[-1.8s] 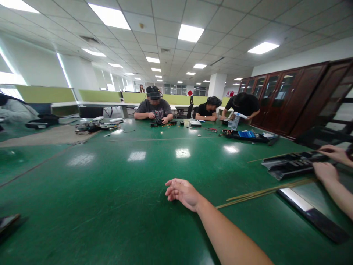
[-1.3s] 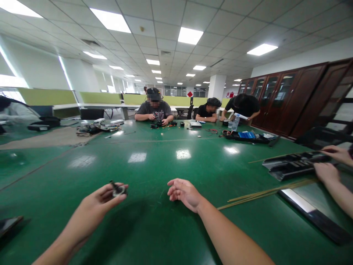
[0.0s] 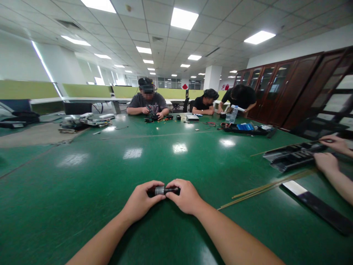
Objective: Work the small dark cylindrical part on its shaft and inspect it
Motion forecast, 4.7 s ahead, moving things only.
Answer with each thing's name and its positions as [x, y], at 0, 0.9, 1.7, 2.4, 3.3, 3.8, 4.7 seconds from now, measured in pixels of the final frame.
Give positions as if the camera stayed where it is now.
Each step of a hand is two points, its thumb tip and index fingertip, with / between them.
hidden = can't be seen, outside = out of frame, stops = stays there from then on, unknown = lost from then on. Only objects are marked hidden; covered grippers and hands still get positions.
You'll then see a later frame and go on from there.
left hand: [164, 196]/[165, 187] [163, 196]/[165, 187] [163, 196]/[164, 186] [162, 196]/[164, 186] [162, 192]/[162, 181] stops
right hand: [168, 195]/[166, 190] [168, 195]/[166, 191] [168, 195]/[167, 192] [170, 193]/[169, 191] [171, 190]/[171, 189] [172, 189]/[172, 188] [174, 188]/[173, 187]

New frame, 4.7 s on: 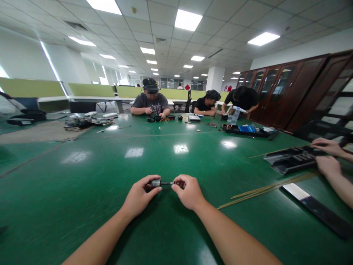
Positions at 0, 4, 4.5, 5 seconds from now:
right hand: [174, 185]/[174, 184] [173, 188]/[167, 192] [173, 189]/[167, 192] [175, 186]/[168, 189]

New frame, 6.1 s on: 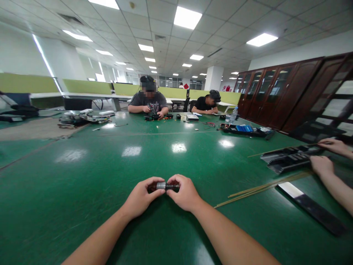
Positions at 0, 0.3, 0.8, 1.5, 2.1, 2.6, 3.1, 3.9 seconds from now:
left hand: [164, 190]/[165, 182] [163, 190]/[165, 181] [163, 190]/[164, 181] [163, 189]/[164, 182] [163, 189]/[164, 181] [162, 188]/[162, 179] [161, 188]/[161, 178] [160, 185]/[160, 176]

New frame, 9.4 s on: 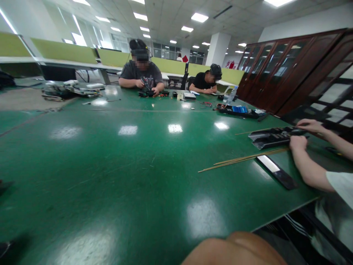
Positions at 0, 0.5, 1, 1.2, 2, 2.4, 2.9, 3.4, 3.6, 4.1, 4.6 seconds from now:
small dark shaft with cylindrical metal part: hidden [117, 162] [157, 160] [159, 161] [160, 160] stops

